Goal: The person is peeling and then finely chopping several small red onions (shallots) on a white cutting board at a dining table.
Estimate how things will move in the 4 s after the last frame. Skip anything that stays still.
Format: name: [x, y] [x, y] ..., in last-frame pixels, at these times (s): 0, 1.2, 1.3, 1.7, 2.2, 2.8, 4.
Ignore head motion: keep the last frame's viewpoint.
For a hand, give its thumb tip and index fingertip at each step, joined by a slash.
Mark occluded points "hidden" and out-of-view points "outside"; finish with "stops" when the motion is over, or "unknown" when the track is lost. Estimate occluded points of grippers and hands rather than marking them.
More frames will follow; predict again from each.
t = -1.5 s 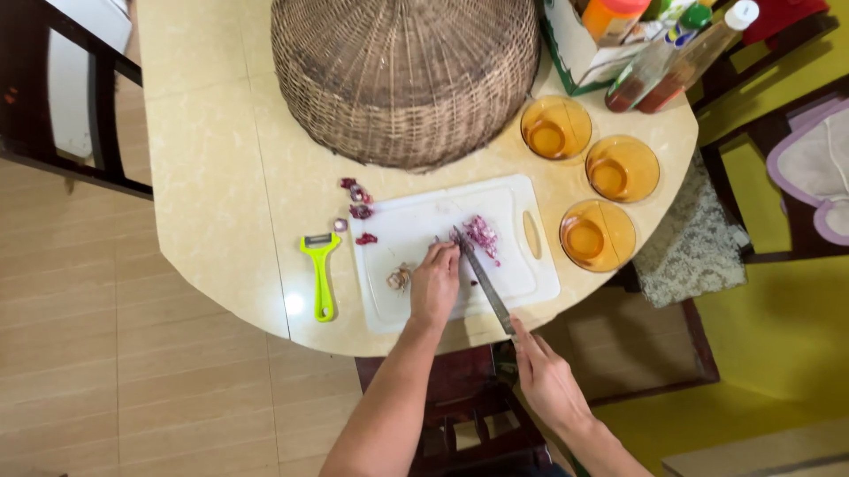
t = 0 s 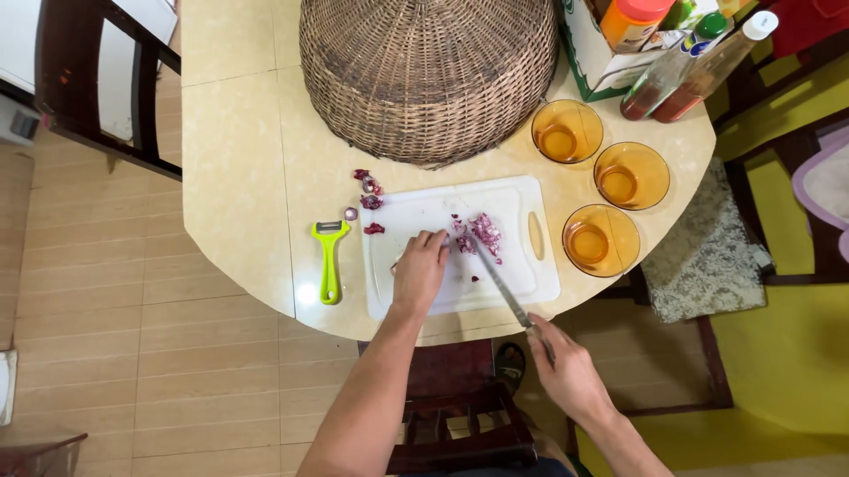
kitchen knife: [505, 293] [492, 271] [492, 270] [488, 269] [480, 268] [481, 273] [484, 282]
right hand: [533, 337]/[536, 314] [521, 320]/[514, 288] [521, 319]/[513, 288] [516, 317]/[509, 286] [511, 319]/[503, 286] [506, 323]/[500, 289] [509, 339]/[506, 305]

